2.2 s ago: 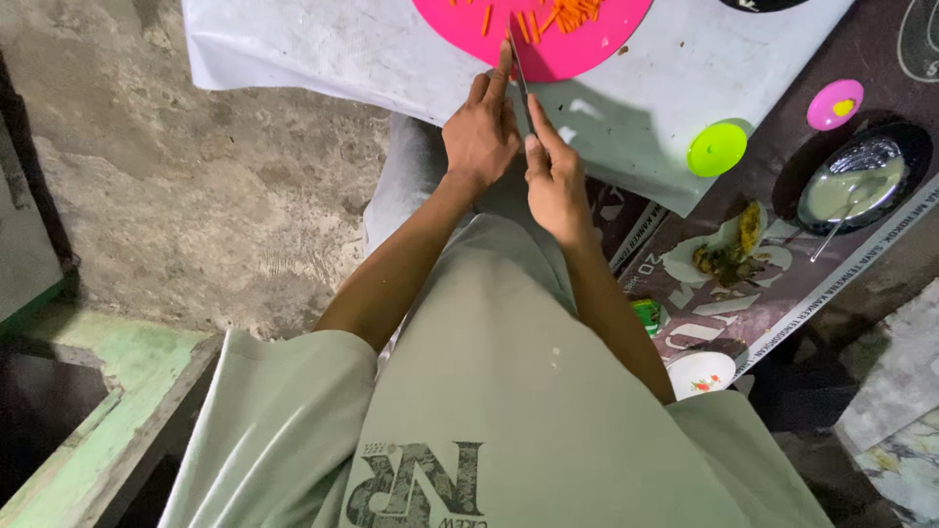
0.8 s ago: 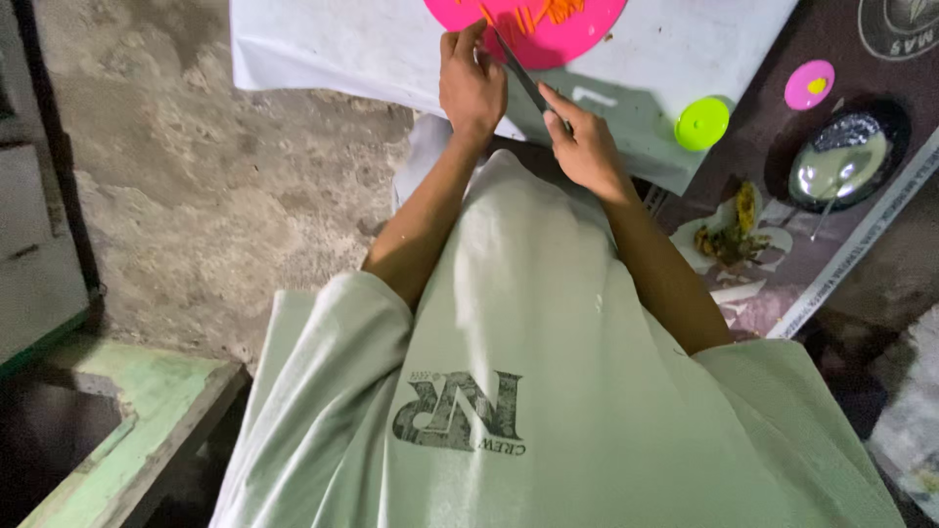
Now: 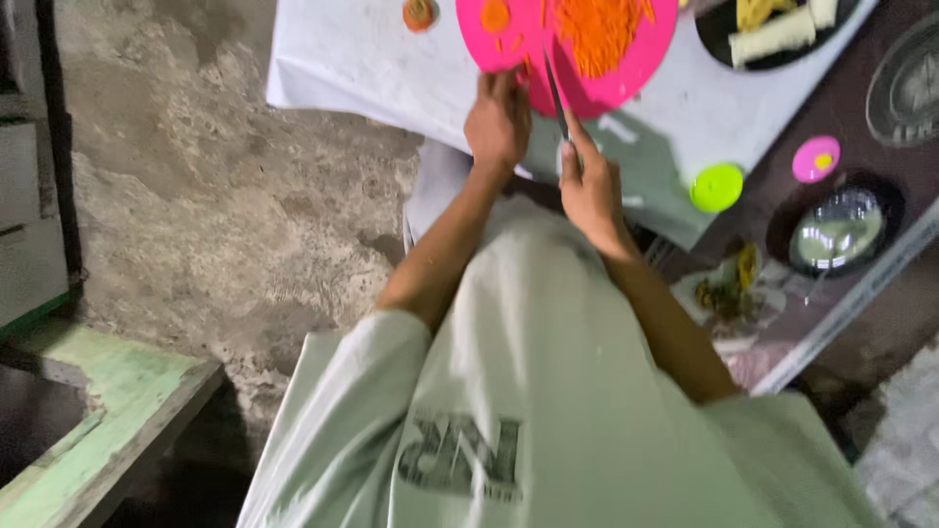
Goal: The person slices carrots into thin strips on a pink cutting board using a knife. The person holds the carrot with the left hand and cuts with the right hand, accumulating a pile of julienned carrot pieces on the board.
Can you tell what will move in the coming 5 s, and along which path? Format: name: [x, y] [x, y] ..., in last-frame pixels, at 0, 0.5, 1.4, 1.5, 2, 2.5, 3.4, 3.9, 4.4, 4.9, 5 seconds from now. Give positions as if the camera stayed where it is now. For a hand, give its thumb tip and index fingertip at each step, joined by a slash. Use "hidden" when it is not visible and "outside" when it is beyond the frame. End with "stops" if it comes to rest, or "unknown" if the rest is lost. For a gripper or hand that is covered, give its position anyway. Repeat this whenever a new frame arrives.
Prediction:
kitchen knife: [558, 103] [550, 92] [549, 94] [549, 100] [552, 92] [550, 100] [552, 97] [551, 98] [560, 110] [558, 98] [576, 95]
left hand: [523, 82]/[518, 64] [529, 98]/[529, 60] [531, 111]/[531, 70] [532, 111]/[532, 71] [532, 112]/[535, 72] [532, 110]/[536, 69] [535, 110]/[539, 70] [535, 112]/[541, 72] [535, 115]/[536, 66] [533, 107]/[532, 83] [533, 107]/[525, 73]
right hand: [567, 144]/[572, 105] [558, 154]/[562, 114] [552, 156]/[561, 118] [555, 161]/[560, 119] [559, 151]/[561, 108] [556, 160]/[561, 120] [558, 157]/[567, 107] [558, 166]/[565, 116] [574, 156]/[575, 115] [575, 157]/[574, 116] [586, 158]/[590, 112]

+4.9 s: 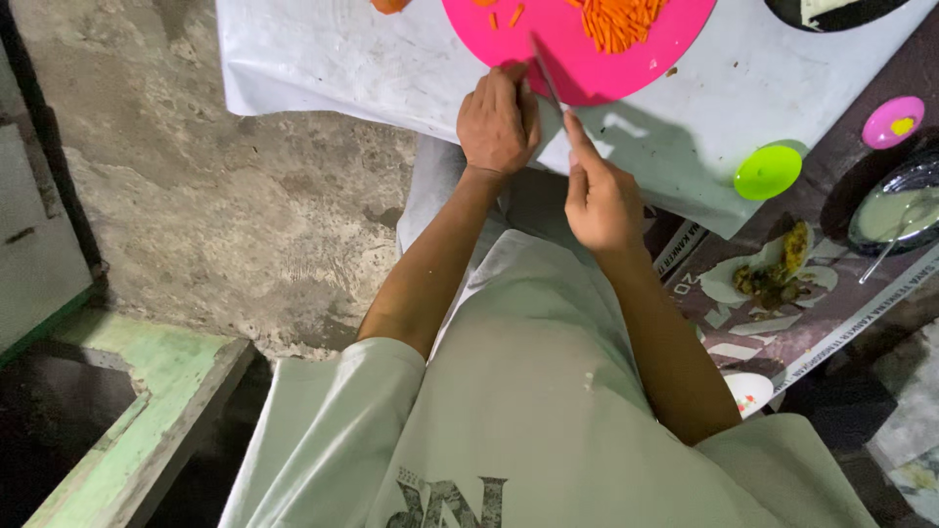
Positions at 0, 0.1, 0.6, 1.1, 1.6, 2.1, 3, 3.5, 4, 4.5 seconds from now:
kitchen knife: [552, 85] [574, 79] [546, 63] [536, 61] [545, 57] [547, 57] [562, 65] [525, 64] [526, 69] [548, 97]
left hand: [526, 89]/[522, 61] [526, 90]/[513, 50] [524, 76]/[512, 21] [522, 72]/[508, 15] [524, 72]/[512, 19] [525, 74]/[511, 18] [524, 79]/[507, 16] [510, 73]/[492, 19] [523, 81]/[497, 21] [526, 93]/[507, 27]
right hand: [575, 156]/[571, 109] [588, 156]/[592, 101] [559, 127]/[562, 74] [553, 129]/[554, 80] [569, 123]/[563, 75] [574, 127]/[566, 75] [585, 127]/[584, 75] [551, 140]/[549, 88] [548, 143]/[547, 88] [573, 147]/[569, 97]

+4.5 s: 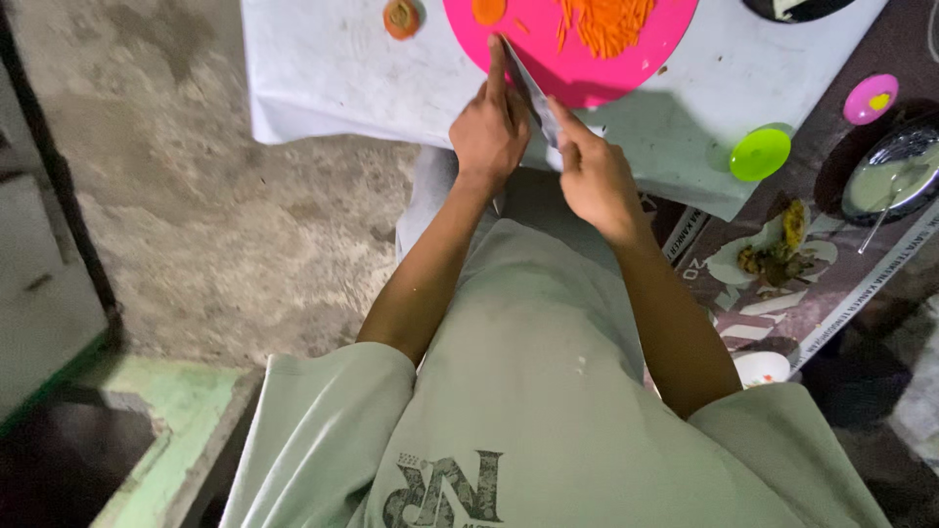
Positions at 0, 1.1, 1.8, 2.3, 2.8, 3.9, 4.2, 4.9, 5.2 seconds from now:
kitchen knife: [533, 94] [593, 135] [594, 122] [590, 119] [600, 107] [557, 117] stops
round carrot slice: hidden [540, 46] [550, 67] [537, 68] [537, 68] [522, 70] stops
left hand: [513, 96]/[491, 34] [536, 77]/[533, 66] [545, 114]/[545, 99] [490, 80]/[478, 74] [481, 127]/[475, 104] [523, 85]/[518, 77] [527, 83]/[528, 75] [524, 79]/[528, 75] [522, 74]/[525, 65]
right hand: [560, 140]/[552, 93] [597, 178]/[610, 152] [581, 173]/[604, 134] [587, 160]/[601, 131] [612, 155]/[605, 109] [573, 181]/[569, 135] [570, 181]/[570, 133] stops

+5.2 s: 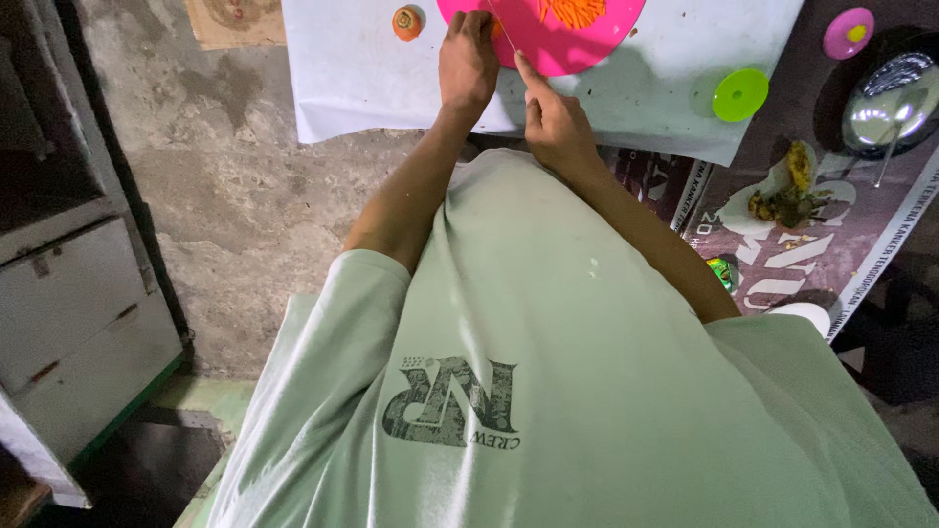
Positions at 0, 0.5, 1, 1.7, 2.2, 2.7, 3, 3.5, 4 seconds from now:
kitchen knife: [511, 41] [516, 40] [517, 37] [528, 34] [524, 22] [522, 21] [521, 17] [537, 21] [507, 20]
round carrot slice: [494, 28] [499, 26] [502, 24] [506, 17] [507, 6] [503, 7] [501, 7] [494, 9] hidden
left hand: [486, 22]/[488, 15] [491, 31]/[496, 17] [497, 44]/[498, 22] [490, 83]/[500, 31] [492, 76]/[501, 14] [489, 74]/[501, 12] [490, 78]/[500, 14] [481, 63]/[485, 7] [489, 64]/[490, 8]
right hand: [532, 102]/[524, 50] [538, 98]/[527, 49] [540, 102]/[529, 50] [549, 75]/[539, 31] [551, 77]/[540, 29] [554, 72]/[537, 29] [554, 76]/[536, 30] [550, 45]/[540, 5] [537, 85]/[521, 28]

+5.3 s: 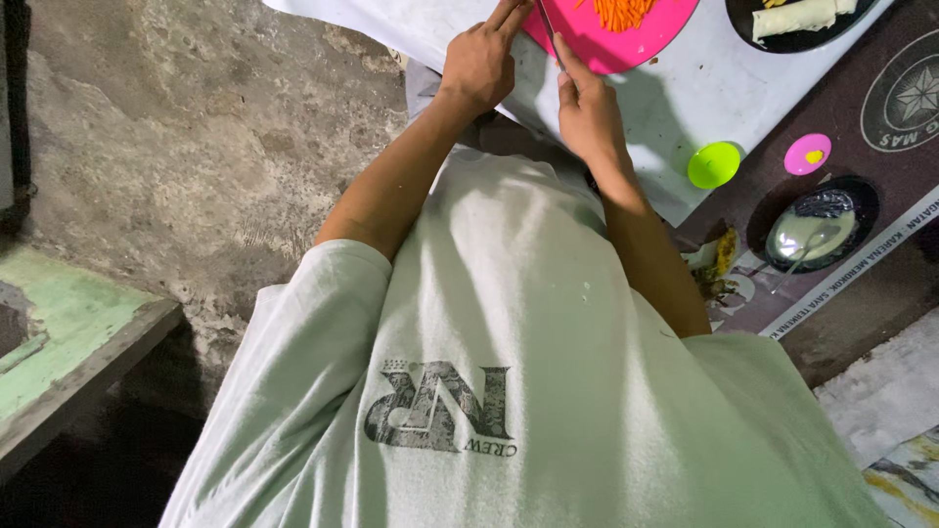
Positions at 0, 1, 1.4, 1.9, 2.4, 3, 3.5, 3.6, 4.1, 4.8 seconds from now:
left hand: [500, 62]/outside [519, 31]/outside [515, 24]/outside [518, 38]/outside [519, 40]/outside [519, 24]/[523, 12] [514, 22]/outside [521, 20]/[526, 4] [517, 27]/[529, 6] [518, 5]/outside
right hand: [564, 79]/[562, 34] [544, 99]/[552, 34] [559, 110]/[561, 55] [558, 84]/[557, 30] [551, 94]/[557, 35] [565, 77]/[561, 38] [559, 100]/[558, 50] [560, 103]/[560, 53] [558, 91]/[558, 38] [551, 90]/[551, 31]

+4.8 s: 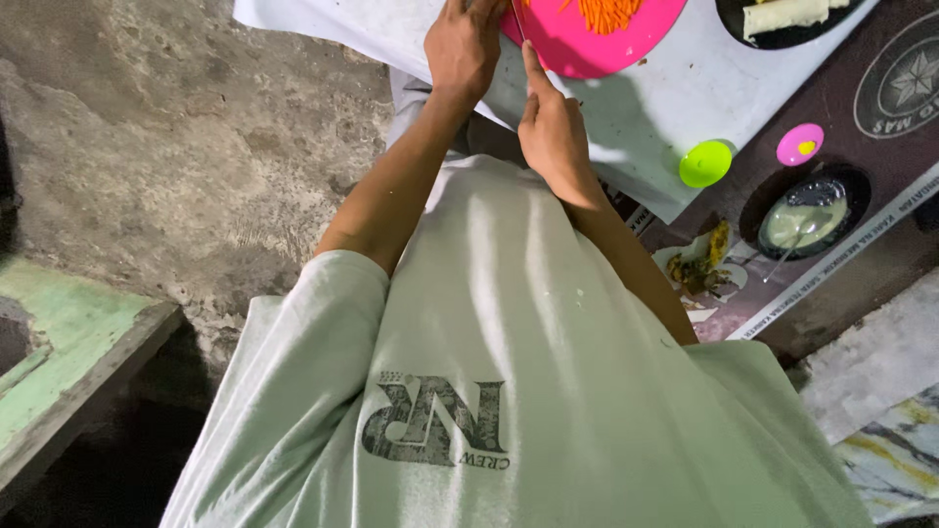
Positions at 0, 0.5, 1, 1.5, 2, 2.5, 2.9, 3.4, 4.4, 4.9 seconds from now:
left hand: [497, 7]/outside outside outside/[484, 1] [496, 5]/[491, 8] [495, 0]/[487, 7] outside/[488, 8] [500, 1]/[495, 8] [496, 10]/[494, 0] [495, 46]/[503, 3] [489, 41]/[505, 3]
right hand: [533, 96]/[531, 36] [535, 87]/[534, 44] [532, 88]/[530, 39] [528, 80]/[530, 27] [539, 90]/[542, 42] [526, 93]/[529, 37] [526, 89]/[526, 35] [535, 71]/[537, 27] [527, 93]/[525, 39] [538, 81]/[538, 35]

